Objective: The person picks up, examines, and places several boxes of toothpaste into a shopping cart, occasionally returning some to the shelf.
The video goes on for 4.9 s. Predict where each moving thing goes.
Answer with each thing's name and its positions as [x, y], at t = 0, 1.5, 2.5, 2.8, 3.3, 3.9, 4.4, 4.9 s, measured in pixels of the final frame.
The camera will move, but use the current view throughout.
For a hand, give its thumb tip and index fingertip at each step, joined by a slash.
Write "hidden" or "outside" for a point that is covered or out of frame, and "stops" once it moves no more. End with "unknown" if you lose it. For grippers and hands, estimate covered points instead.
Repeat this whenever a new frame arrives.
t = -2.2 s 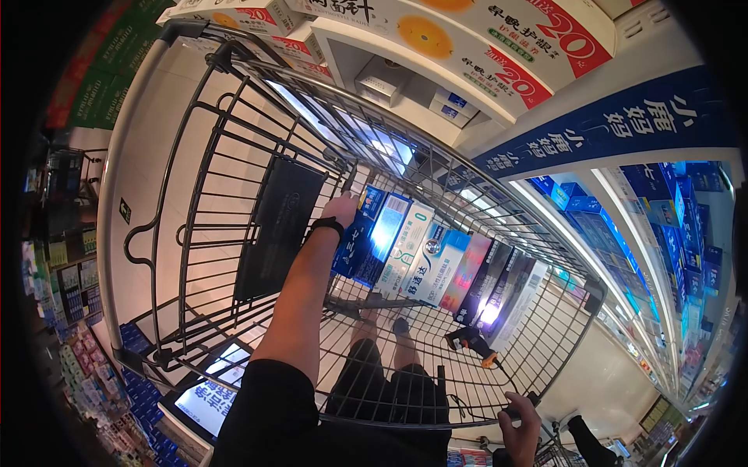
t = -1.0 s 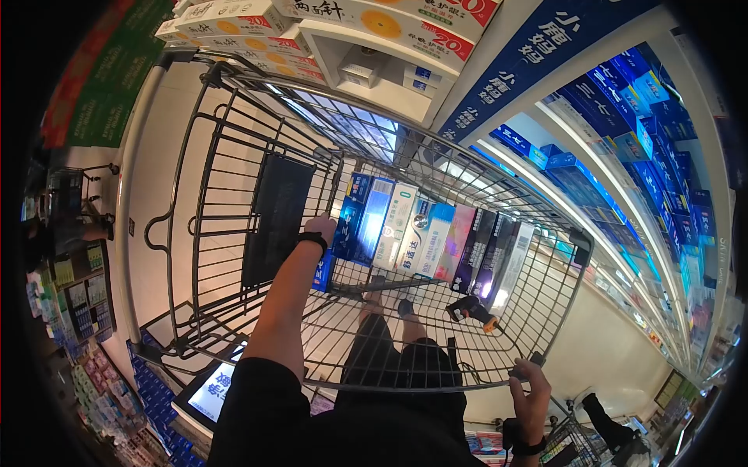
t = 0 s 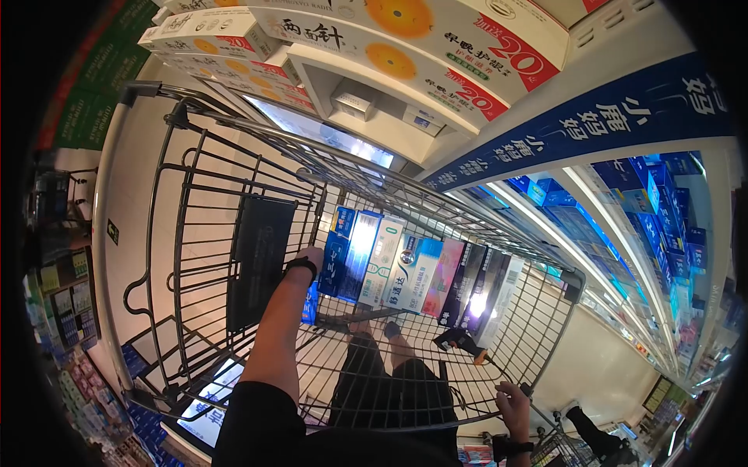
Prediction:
dark blue toothpaste box with light blue end: [310, 298] outside outside outside [696, 372] [705, 218] [682, 174] [677, 164]
right hand: [500, 395]/[502, 385] outside/[631, 423] [618, 456]/[622, 431] [630, 441]/[656, 401] [659, 359]/[675, 320] [668, 235]/[681, 212] [659, 207]/[672, 177] [652, 210]/[665, 171]

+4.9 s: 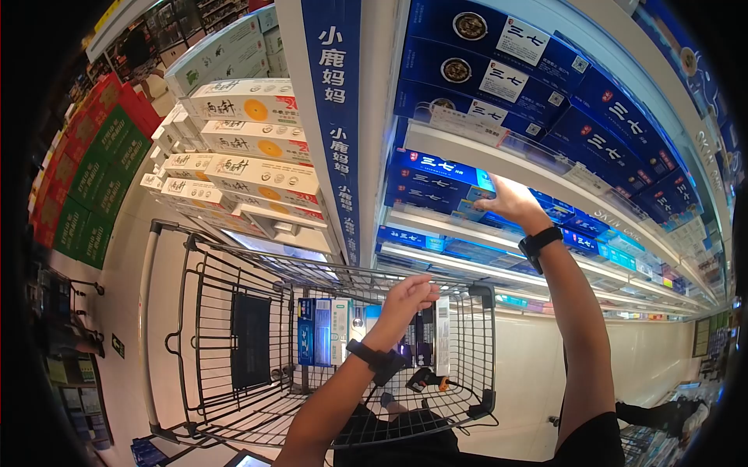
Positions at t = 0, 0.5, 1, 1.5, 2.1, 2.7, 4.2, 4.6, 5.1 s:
glossy blue toothpaste box with yellow label: [306, 332] [306, 332] [306, 332] [306, 332] [306, 332] [307, 329] [514, 413] [503, 419] [467, 459]
left hand: [427, 285]/[431, 277] [419, 294]/[423, 289] [402, 312]/[406, 306] [388, 325]/[392, 321] [317, 344]/[313, 340] [314, 337]/[296, 318] [478, 433]/[529, 407] [454, 445]/[440, 389] outside/[387, 438]
right hand: [476, 206]/[486, 172] [478, 208]/[489, 172] [479, 208]/[486, 173] [477, 209]/[488, 172] [513, 291]/[524, 246] [500, 391]/[510, 369] [550, 413]/[543, 387] [561, 423]/[546, 400] [530, 466]/[540, 425]

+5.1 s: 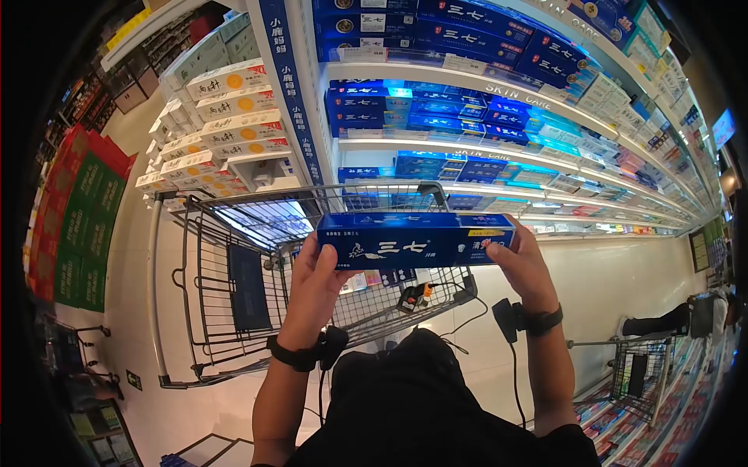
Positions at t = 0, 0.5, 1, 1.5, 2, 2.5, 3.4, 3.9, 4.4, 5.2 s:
glossy blue toothpaste box with yellow label: [415, 242] [423, 260] [410, 272] [415, 275] [417, 298] [426, 269] [474, 132] [448, 115] stops
left hand: [332, 244]/[340, 228] [354, 284]/[324, 221] [320, 287]/[315, 239] [339, 280]/[345, 255] [308, 275]/[342, 261] [361, 278]/[354, 241] [417, 277]/[407, 246] [409, 309]/[399, 294] [407, 309]/[396, 296] [404, 309]/[394, 297]
right hand: [486, 247]/[482, 218] [495, 272]/[510, 227] [496, 287]/[490, 246] [500, 300]/[519, 241] [499, 317]/[510, 281] [496, 300]/[513, 237] [510, 146]/[511, 127] [480, 123]/[483, 108] [481, 124]/[479, 107] [479, 124]/[476, 106]

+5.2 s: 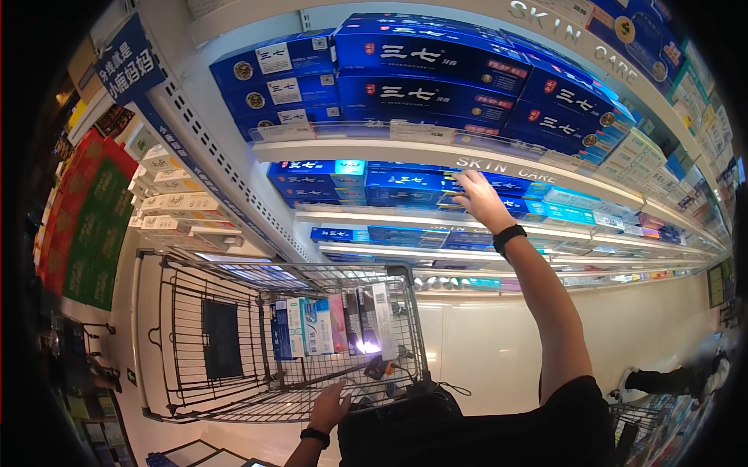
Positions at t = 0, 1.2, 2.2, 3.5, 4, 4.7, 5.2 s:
glossy blue toothpaste box with yellow label: [276, 333] [276, 333] [280, 330] [278, 334] [279, 347] [281, 365] [274, 365]
left hand: [349, 396]/[342, 382] [346, 397]/[341, 382] [281, 330]/[268, 319] [277, 320]/[274, 301] [278, 318]/[273, 317] [278, 333]/[280, 332] [273, 333]/[271, 333]
right hand: [456, 200]/[455, 176] [479, 216]/[484, 184] [484, 379]/[498, 372] [482, 390]/[488, 382] [491, 398]/[495, 388] [481, 395]/[488, 389] [480, 401]/[486, 394]

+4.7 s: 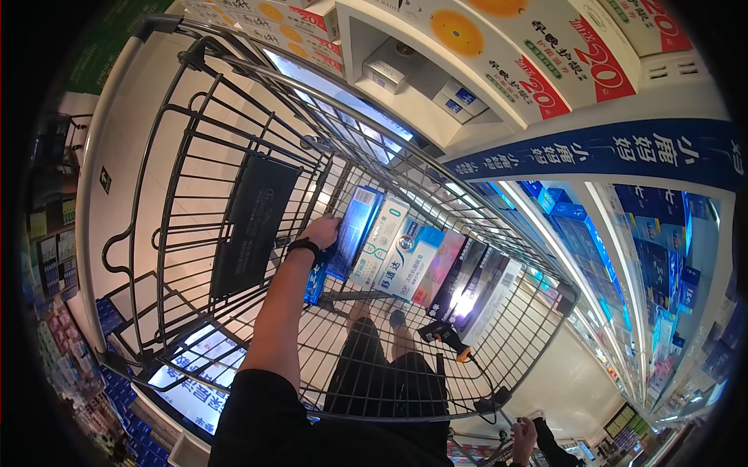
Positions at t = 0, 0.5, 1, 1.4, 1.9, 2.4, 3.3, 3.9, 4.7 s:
glossy blue toothpaste box with yellow label: [317, 271] [311, 275] [311, 292] outside outside outside outside outside outside
left hand: [336, 227]/[337, 225] [333, 232]/[328, 226] [309, 279]/[310, 257] outside outside outside outside outside outside
right hand: [518, 425]/[522, 420] [514, 430]/[519, 424] [513, 424]/[517, 416] [547, 420]/[556, 408] [604, 462]/[593, 445] outside/[614, 466] outside outside outside

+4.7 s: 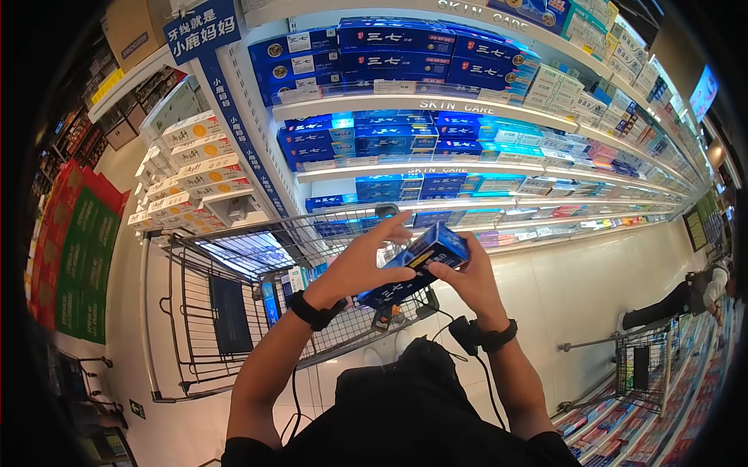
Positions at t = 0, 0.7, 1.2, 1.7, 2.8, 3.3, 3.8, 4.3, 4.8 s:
glossy blue toothpaste box with yellow label: [411, 269] [435, 163] [416, 129] [407, 127] [397, 128] stops
left hand: [412, 277]/[409, 212] [402, 168]/[405, 141] [393, 135]/[392, 114] [387, 134]/[387, 117] [374, 136]/[375, 117] stops
right hand: [429, 265]/[443, 238] [472, 174]/[475, 153] [449, 135]/[455, 125] [442, 128]/[446, 127] [434, 137]/[443, 130] stops

